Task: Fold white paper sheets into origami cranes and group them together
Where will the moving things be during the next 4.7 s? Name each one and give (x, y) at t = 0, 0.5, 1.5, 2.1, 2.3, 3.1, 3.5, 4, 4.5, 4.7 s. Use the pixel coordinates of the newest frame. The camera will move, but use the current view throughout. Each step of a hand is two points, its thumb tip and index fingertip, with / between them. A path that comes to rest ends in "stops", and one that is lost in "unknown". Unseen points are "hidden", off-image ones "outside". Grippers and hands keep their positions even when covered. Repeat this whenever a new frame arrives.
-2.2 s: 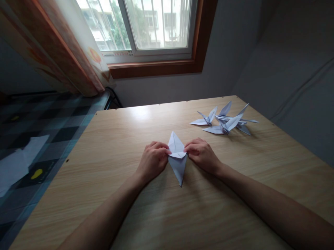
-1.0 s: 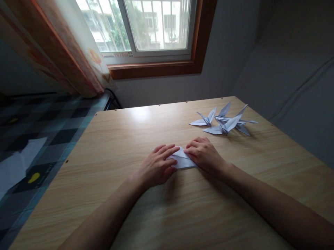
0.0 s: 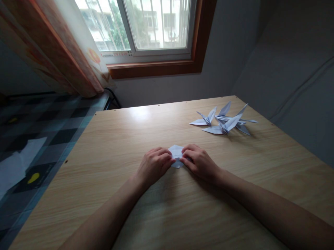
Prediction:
left hand: (175, 160)/(172, 163) (172, 161)/(179, 159) (173, 163)/(180, 160) (176, 165)/(178, 164) (176, 165)/(180, 164) (175, 160)/(174, 158) (172, 161)/(174, 158) (172, 168)/(175, 163) (175, 162)/(169, 167) (174, 160)/(169, 165)
right hand: (181, 159)/(183, 162) (185, 155)/(181, 155) (184, 151)/(179, 154) (182, 154)/(181, 153) (182, 153)/(181, 148) (183, 160)/(183, 158) (179, 165)/(181, 169) (182, 163)/(182, 168) (181, 159)/(184, 162) (181, 158)/(183, 160)

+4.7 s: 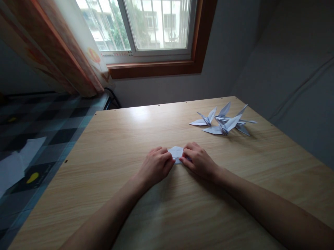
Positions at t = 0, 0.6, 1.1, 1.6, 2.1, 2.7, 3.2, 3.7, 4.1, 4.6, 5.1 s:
left hand: (174, 160)/(169, 166) (172, 160)/(178, 157) (173, 166)/(182, 163) (175, 169)/(181, 163) (176, 168)/(181, 163) (176, 163)/(178, 162) (169, 151)/(165, 146) (175, 152)/(165, 145) (171, 150)/(169, 150) (174, 153)/(167, 144) (173, 153)/(169, 157)
right hand: (181, 158)/(183, 160) (184, 158)/(186, 158) (180, 152)/(179, 149) (182, 152)/(177, 146) (181, 157)/(180, 159) (183, 155)/(178, 151) (177, 150)/(179, 149) (174, 154)/(174, 148) (177, 151)/(179, 146) (176, 152)/(178, 148) (176, 158)/(178, 147)

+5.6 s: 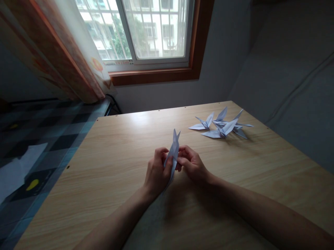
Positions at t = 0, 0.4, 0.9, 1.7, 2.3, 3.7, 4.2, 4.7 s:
white origami paper crane: (173, 154) (174, 152) (176, 151) (175, 154) (170, 152) (166, 156) (168, 148) (179, 165)
left hand: (171, 157)/(169, 155) (176, 162)/(175, 158) (181, 167)/(178, 150) (173, 158)/(173, 147) (172, 157)/(169, 151) (162, 149)/(158, 154) (161, 148)/(151, 151) (169, 156)/(175, 154)
right hand: (177, 159)/(175, 155) (177, 157)/(176, 154) (181, 150)/(179, 153) (175, 159)/(178, 151) (174, 161)/(176, 156) (176, 163)/(175, 162) (179, 154)/(175, 155) (182, 158)/(184, 160)

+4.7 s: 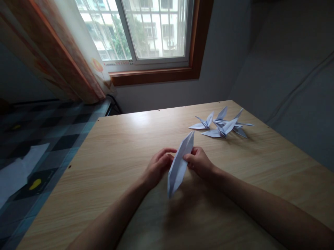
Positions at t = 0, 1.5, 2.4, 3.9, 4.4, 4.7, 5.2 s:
white origami paper crane: (180, 164) (178, 160) (176, 160) (171, 151) (174, 151) (176, 154) (174, 155)
left hand: (169, 155)/(175, 153) (171, 163)/(175, 154) (174, 156)/(166, 159) (174, 156)/(172, 157) (177, 158)/(177, 157) (178, 160)/(179, 161) (174, 157)/(175, 159)
right hand: (182, 157)/(185, 159) (184, 157)/(179, 151) (177, 156)/(180, 146) (176, 162)/(177, 164) (179, 154)/(179, 149) (180, 152)/(181, 156) (175, 161)/(180, 161)

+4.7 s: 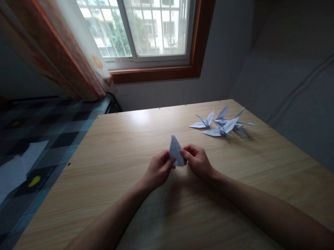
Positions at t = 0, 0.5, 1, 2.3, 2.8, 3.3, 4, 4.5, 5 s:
white origami paper crane: (176, 152) (174, 153) (175, 150) (175, 149) (173, 154) (177, 161) (177, 163) (177, 163) (175, 161)
left hand: (178, 159)/(179, 160) (174, 156)/(175, 157) (171, 152)/(167, 149) (174, 156)/(166, 150) (172, 152)/(173, 154) (176, 155)/(176, 158) (175, 155)/(175, 160) (175, 155)/(174, 160) (173, 153)/(171, 159)
right hand: (181, 151)/(181, 155) (175, 160)/(180, 160) (175, 158)/(181, 160) (177, 157)/(184, 150) (176, 164)/(181, 162) (181, 159)/(182, 147) (182, 159)/(185, 152) (186, 159)/(188, 157) (183, 158)/(182, 160)

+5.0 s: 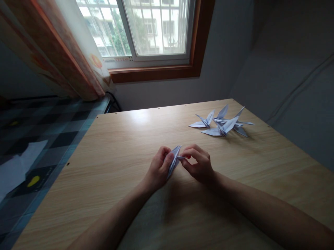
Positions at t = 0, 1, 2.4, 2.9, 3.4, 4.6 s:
white origami paper crane: (174, 160) (172, 158) (173, 157) (173, 158) (173, 152) (176, 162)
left hand: (173, 153)/(171, 158) (178, 158)/(178, 156) (172, 152)/(169, 157) (171, 152)/(167, 163) (173, 155)/(166, 154) (175, 158)/(172, 169)
right hand: (182, 157)/(181, 160) (180, 159)/(180, 156) (174, 158)/(178, 160) (171, 164)/(175, 163) (180, 150)/(184, 155) (179, 162)/(180, 166)

